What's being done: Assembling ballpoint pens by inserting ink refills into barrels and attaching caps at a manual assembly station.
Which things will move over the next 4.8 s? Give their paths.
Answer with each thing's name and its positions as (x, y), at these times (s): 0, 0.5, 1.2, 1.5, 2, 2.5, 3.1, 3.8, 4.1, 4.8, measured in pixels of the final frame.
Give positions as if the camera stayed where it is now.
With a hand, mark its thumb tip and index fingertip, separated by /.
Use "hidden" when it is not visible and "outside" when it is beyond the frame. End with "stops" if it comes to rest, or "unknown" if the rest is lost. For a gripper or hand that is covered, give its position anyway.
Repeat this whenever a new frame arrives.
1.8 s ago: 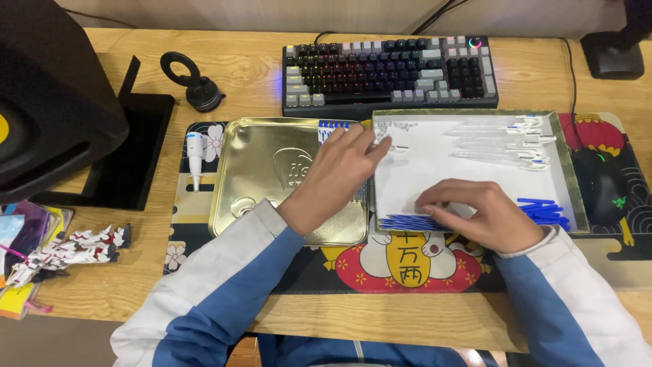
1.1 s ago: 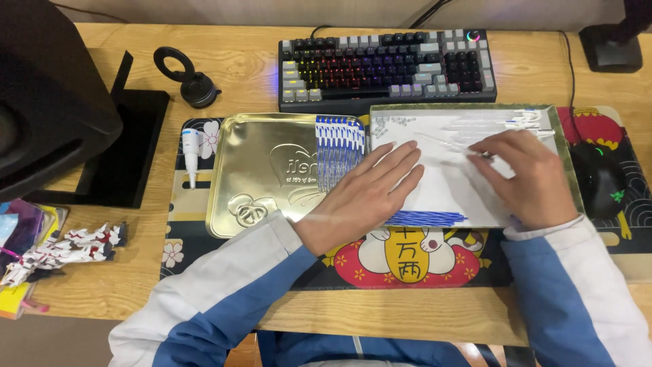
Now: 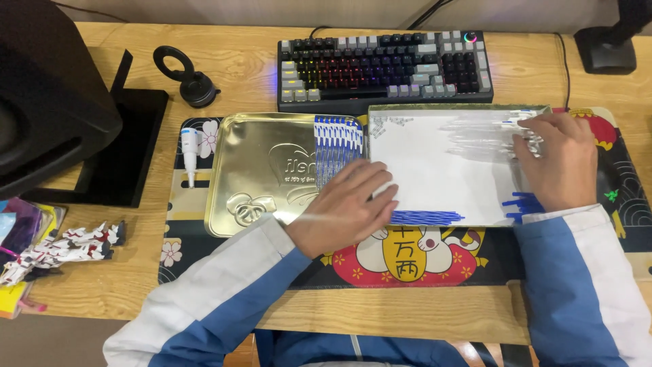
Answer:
clear pen barrel with white clip: (317, 152) (317, 152) (298, 151) (292, 152) (302, 156) (370, 192) (372, 194) (381, 195) (387, 201) (371, 192)
blue pen plunger: hidden hidden hidden hidden hidden (396, 170) (399, 169) (396, 172) (408, 194) (468, 174)
left hand: (395, 204)/(395, 191) (306, 152)/(308, 139) (301, 152)/(299, 150) (298, 156)/(292, 150) (302, 165)/(306, 163) (370, 203)/(382, 176) (372, 201)/(385, 170) (369, 218)/(384, 179) (364, 215)/(394, 189) (354, 209)/(371, 183)
right hand: (521, 134)/(524, 123) (468, 158)/(469, 147) (453, 168)/(451, 159) (451, 168)/(450, 159) (435, 180)/(433, 170) (367, 247)/(357, 239) (370, 249)/(361, 239) (376, 240)/(375, 247) (412, 202)/(402, 191) (484, 186)/(481, 172)

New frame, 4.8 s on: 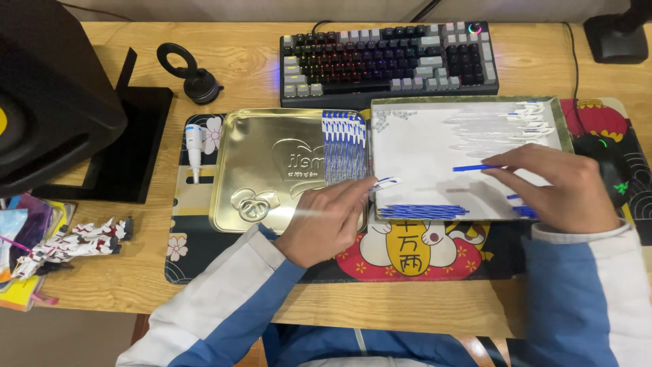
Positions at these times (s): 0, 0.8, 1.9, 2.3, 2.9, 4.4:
clear pen barrel with white clip: (374, 187) (390, 197) (379, 130) (366, 111) (404, 152) (499, 120)
blue pen plunger: (473, 167) (526, 185) (531, 167) stops
thin blue ink refill: hidden hidden (435, 153) (429, 171) (423, 201) hidden
left hand: (357, 203)/(374, 178) (363, 207)/(394, 188) (353, 134)/(379, 126) (343, 118)/(364, 106) (370, 157)/(405, 141) (419, 220)/(424, 200)
right hand: (489, 179)/(487, 165) (541, 192)/(552, 190) (456, 170)/(449, 155) (449, 182)/(443, 170) (452, 202)/(437, 196) (515, 135)/(517, 120)

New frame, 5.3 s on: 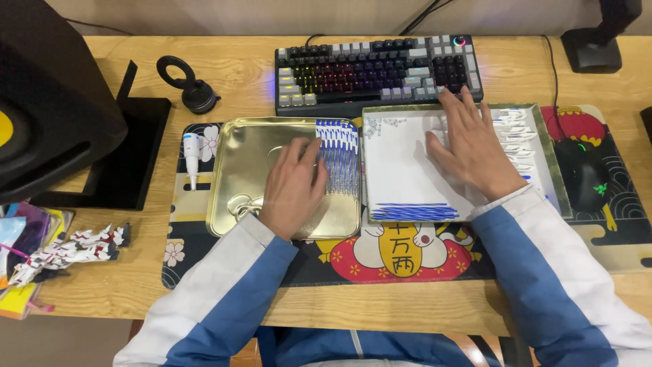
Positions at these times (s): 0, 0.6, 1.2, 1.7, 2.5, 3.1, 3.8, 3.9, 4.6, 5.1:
clear pen barrel with white clip: (318, 150) (318, 150) (318, 150) (316, 150) (316, 150) (313, 149) (303, 150) (303, 148) (359, 173) (359, 173)
blue pen plunger: hidden hidden hidden hidden hidden (313, 122) (304, 128) (304, 125) (380, 138) (377, 140)
left hand: (319, 162)/(320, 141) (320, 164)/(319, 146) (318, 165)/(315, 147) (317, 163)/(312, 146) (318, 163)/(310, 147) (317, 164)/(310, 147) (306, 169)/(300, 156) (305, 166)/(301, 152) (361, 188)/(369, 151) (359, 187)/(367, 152)
right hand: (427, 137)/(439, 100) (424, 139)/(437, 101) (426, 137)/(436, 101) (423, 138)/(436, 100) (423, 136)/(436, 96) (422, 138)/(433, 96) (420, 138)/(430, 99) (420, 139)/(429, 99) (361, 215)/(364, 218) (363, 220)/(370, 221)

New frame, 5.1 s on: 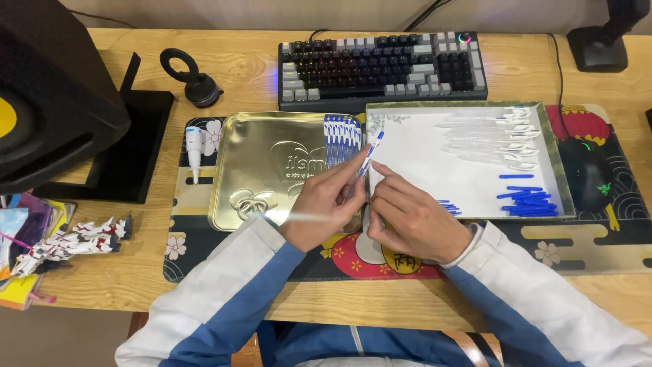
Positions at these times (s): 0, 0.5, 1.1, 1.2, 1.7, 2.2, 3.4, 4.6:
clear pen barrel with white clip: (363, 168) (367, 169) (390, 185) (386, 178) (379, 172) (387, 180) (392, 182) (372, 125)
blue pen plunger: (381, 136) (381, 143) (414, 184) (421, 175) (524, 188) (524, 186) hidden hidden
left hand: (362, 182)/(370, 148) (363, 188)/(373, 154) (351, 194)/(393, 177) (349, 191)/(384, 168) (347, 186)/(375, 164) (361, 192)/(385, 174) (364, 192)/(389, 177) (348, 132)/(367, 125)
right hand: (365, 215)/(373, 216) (367, 217)/(374, 225) (425, 180)/(424, 193) (439, 180)/(440, 190) (543, 192)/(529, 186) (531, 187)/(527, 184) (505, 168)/(500, 161) (430, 158)/(428, 148)

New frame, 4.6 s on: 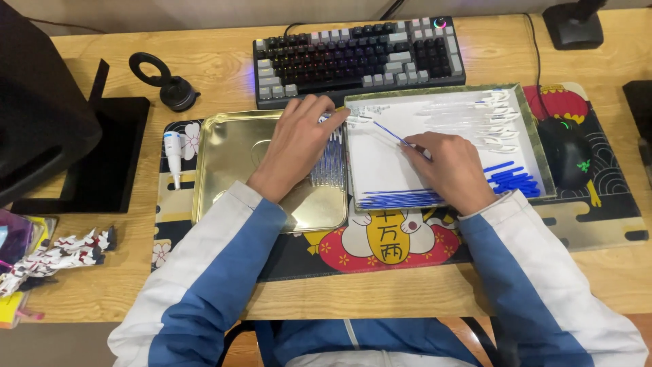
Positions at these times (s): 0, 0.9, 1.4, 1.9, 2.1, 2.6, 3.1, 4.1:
clear pen barrel with white clip: (349, 119) (339, 110) (328, 123) (332, 127) (334, 128) (353, 145) (364, 150) (476, 103)
thin blue ink refill: (401, 141) (406, 181) hidden hidden hidden hidden hidden hidden
small metal spring: hidden (393, 133) (378, 132) (365, 125) hidden hidden hidden hidden
left hand: (325, 127)/(345, 119) (317, 119)/(336, 107) (307, 136)/(323, 120) (311, 139)/(327, 126) (311, 141)/(328, 126) (331, 154)/(355, 143) (344, 151)/(363, 144) (341, 154)/(355, 144)
right hand: (409, 149)/(407, 139) (414, 187)/(406, 178) (388, 153)/(381, 139) (374, 146)/(366, 135) (365, 153)/(358, 142) (362, 159)/(358, 142) (368, 152)/(364, 145) (500, 104)/(496, 96)

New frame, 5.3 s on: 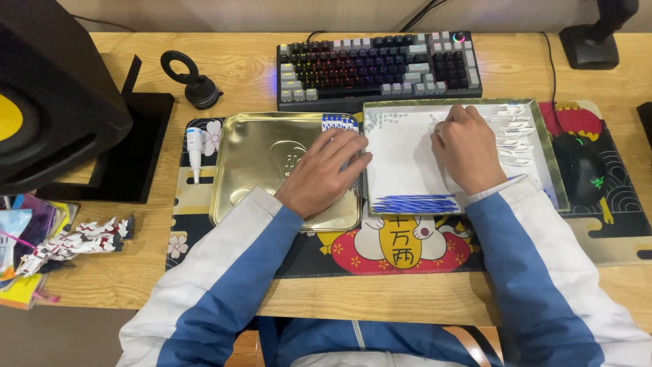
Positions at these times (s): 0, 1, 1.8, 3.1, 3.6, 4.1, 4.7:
small metal spring: (433, 117) (433, 117) (433, 117) (404, 117) (392, 118) hidden hidden
left hand: (357, 157)/(369, 157) (363, 162)/(370, 160) (365, 165)/(368, 162) (364, 163)/(364, 164) (364, 165)/(365, 163) (355, 159)/(355, 156) (316, 151)/(314, 137)
right hand: (437, 138)/(441, 132) (448, 130)/(452, 123) (451, 125)/(457, 115) (399, 140)/(403, 129) (390, 145)/(394, 126) (389, 148)/(392, 128) (395, 158)/(397, 150)

